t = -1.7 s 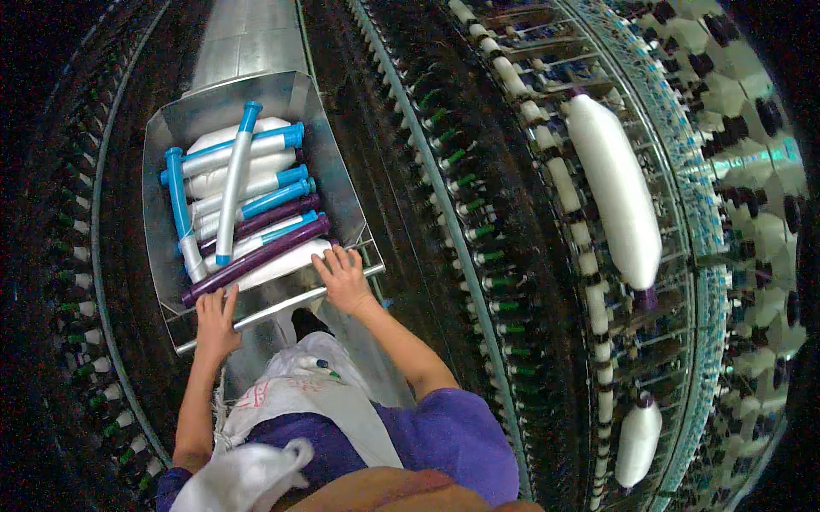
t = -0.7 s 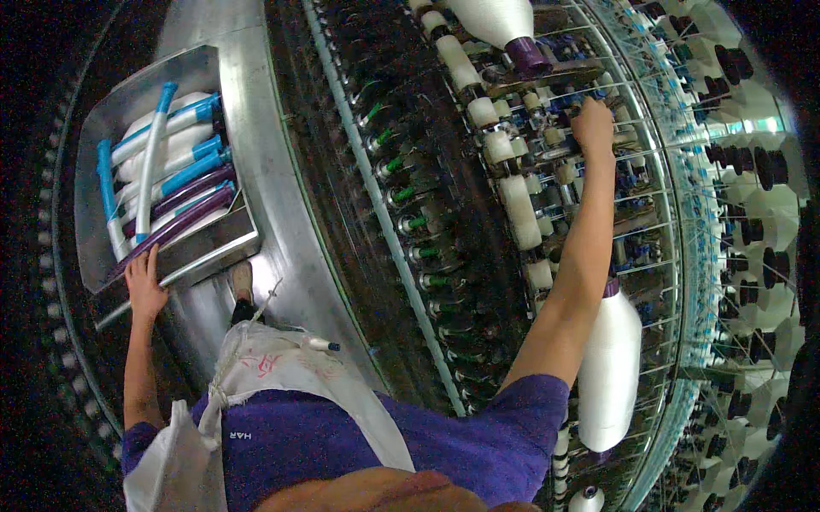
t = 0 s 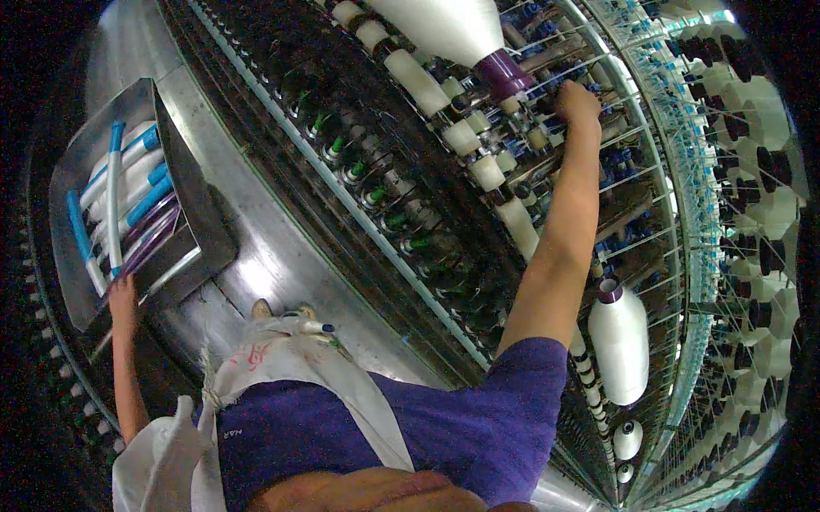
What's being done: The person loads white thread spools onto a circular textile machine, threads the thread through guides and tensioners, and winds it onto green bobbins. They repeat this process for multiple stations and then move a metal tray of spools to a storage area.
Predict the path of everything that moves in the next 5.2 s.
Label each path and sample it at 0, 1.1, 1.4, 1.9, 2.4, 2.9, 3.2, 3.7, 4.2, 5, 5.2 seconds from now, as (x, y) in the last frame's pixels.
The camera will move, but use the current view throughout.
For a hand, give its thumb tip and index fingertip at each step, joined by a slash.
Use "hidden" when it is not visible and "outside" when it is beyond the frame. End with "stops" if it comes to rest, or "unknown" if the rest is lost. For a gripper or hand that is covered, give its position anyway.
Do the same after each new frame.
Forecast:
metal cart with spools and tubes: (131, 211) (99, 204) (99, 204) (99, 204) (99, 204) (74, 195) (55, 209) (58, 177) (72, 164) hidden hidden
large white spool with purple core: (141, 216) (141, 216) (141, 216) (141, 216) (141, 216) (141, 216) (141, 216) (141, 216) (141, 216) (141, 216) (72, 147)
left hand: (137, 288)/(133, 259) (508, 142)/(522, 99) (505, 133)/(519, 100) (509, 147)/(526, 102) (183, 231)/(174, 199) (76, 335)/(58, 307) (84, 336)/(64, 298) (65, 281)/(52, 249) (66, 292)/(49, 255) unknown
right hand: (550, 98)/(564, 94) (548, 80)/(551, 74) (547, 76)/(549, 71) (544, 87)/(550, 80) (369, 124)/(369, 85) (100, 231)/(81, 204) unknown

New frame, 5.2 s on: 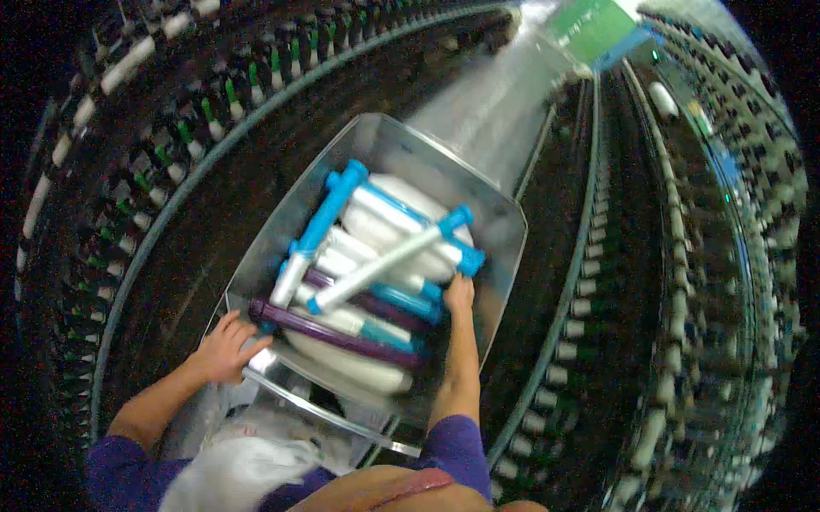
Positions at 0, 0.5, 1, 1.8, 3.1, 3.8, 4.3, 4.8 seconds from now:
metal cart with spools and tubes: (378, 279) (388, 254) (441, 254) (463, 263) (463, 263) (463, 263) (470, 263) (447, 241)
large white spool with purple core: (397, 243) (407, 237) (584, 235) (589, 256) (698, 485) (691, 493) (722, 443) hidden
left hand: (234, 376)/(262, 348) (239, 356)/(269, 322) (363, 345)/(401, 273) (636, 392)/(636, 275) outside (329, 404)/(329, 389) (343, 320)/(389, 298) (358, 320)/(396, 284)
right hand: (445, 295)/(454, 278) (454, 285)/(460, 270) (682, 192)/(689, 167) (519, 466)/(583, 432) outside outside (446, 387)/(474, 353) (473, 372)/(496, 337)

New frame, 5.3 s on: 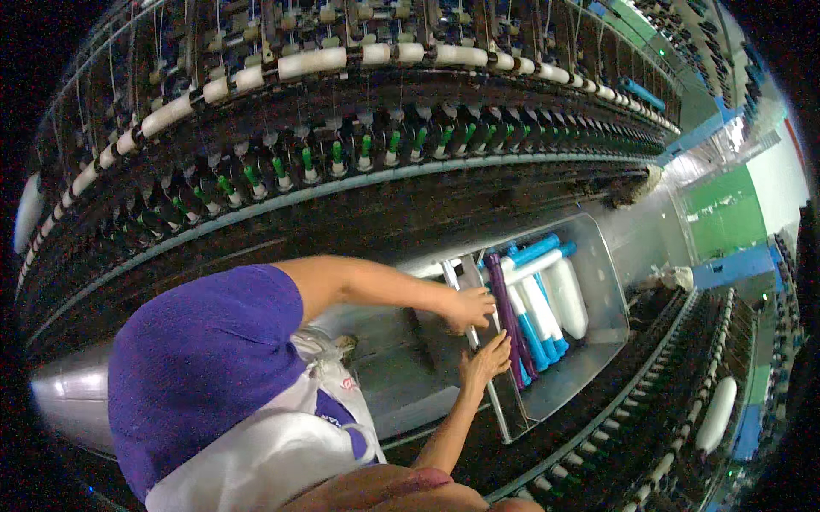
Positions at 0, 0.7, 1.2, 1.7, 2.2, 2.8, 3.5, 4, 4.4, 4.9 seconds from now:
metal cart with spools and tubes: (538, 320) (538, 230) (568, 192) stops
left hand: (462, 324)/(491, 321) outside outside outside outside outside outside stops
right hand: (469, 355)/(506, 335) (497, 283)/(511, 268) (361, 69)/(374, 59) outside (320, 256)/(323, 249) outside outside outside outside outside

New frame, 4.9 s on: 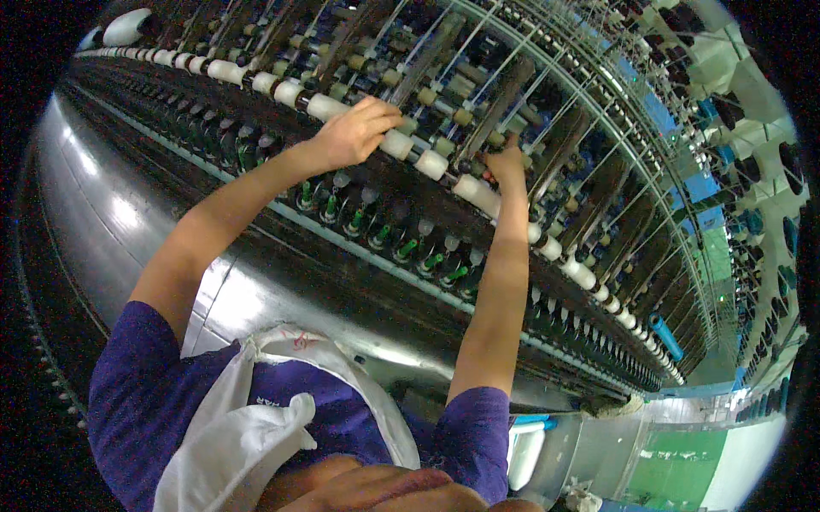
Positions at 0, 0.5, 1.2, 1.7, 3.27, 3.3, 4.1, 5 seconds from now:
left hand: (381, 137)/(399, 120) (379, 138)/(400, 119) (385, 154)/(405, 133) (156, 244)/(154, 225) (65, 211)/(64, 211) (66, 211)/(66, 212) (47, 212)/(47, 214) unknown
right hand: (483, 155)/(515, 134) (494, 154)/(520, 138) (499, 160)/(513, 146) (475, 134)/(490, 124) (91, 157)/(91, 156) (90, 155)/(90, 154) unknown

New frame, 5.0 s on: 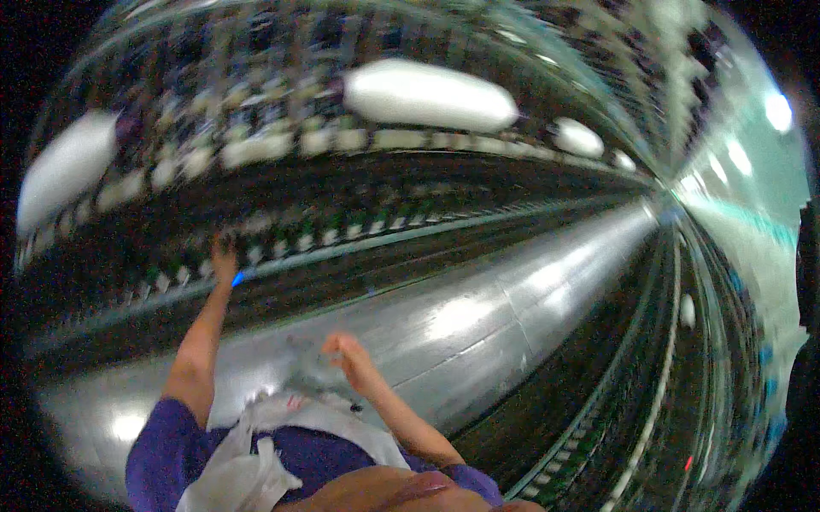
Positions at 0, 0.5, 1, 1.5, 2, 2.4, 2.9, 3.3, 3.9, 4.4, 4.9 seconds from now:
green bobbin with white thread: hidden hidden (261, 301) (302, 324) (265, 352) (237, 359) (217, 330) (163, 345) (132, 366) (133, 347) (135, 335)
left hand: (232, 242)/(220, 226) (216, 217)/(212, 213) (256, 224)/(269, 233) (268, 352)/(277, 326) (248, 372)/(261, 331) (230, 375)/(227, 320) (224, 340)/(223, 306) (179, 339)/(177, 316) (127, 347)/(128, 350) (125, 334)/(117, 330) (126, 325)/(114, 316)
right hand: (341, 337)/(329, 336) (332, 344)/(330, 341) (273, 329)/(254, 316) (276, 342)/(278, 328) (279, 361)/(284, 345) (249, 367)/(249, 351) (244, 310)/(247, 318) (355, 231)/(346, 234) (245, 276)/(250, 246) (242, 267)/(244, 256) (250, 262)/(250, 255)

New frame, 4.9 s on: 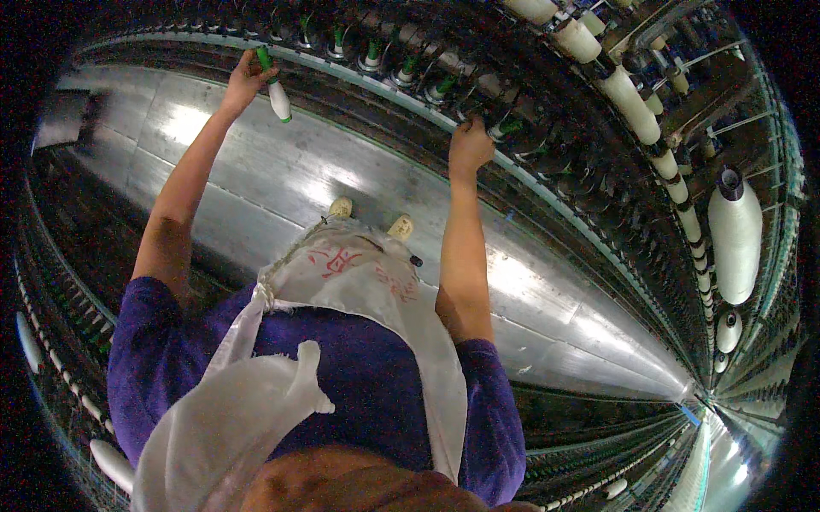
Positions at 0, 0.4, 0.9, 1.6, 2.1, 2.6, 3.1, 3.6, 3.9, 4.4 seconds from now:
green bobbin with white thread: (274, 84) (353, 87) (489, 80) (469, 106) hidden hidden hidden hidden hidden hidden
left hand: (273, 70)/(263, 51) (334, 88)/(344, 52) (489, 82)/(501, 54) (476, 117)/(477, 92) (324, 218)/(340, 202) (303, 239)/(309, 234) (300, 219)/(301, 216) (378, 203)/(386, 197) (385, 202)/(403, 184) (391, 191)/(400, 179)
right hand: (468, 125)/(473, 118) (482, 127)/(485, 125) (519, 97)/(508, 94) (657, 68)/(635, 51) (474, 124)/(475, 124) (606, 22)/(617, 21) (524, 154)/(537, 139) (396, 208)/(403, 191) (432, 203)/(437, 194) (667, 67)/(669, 61)

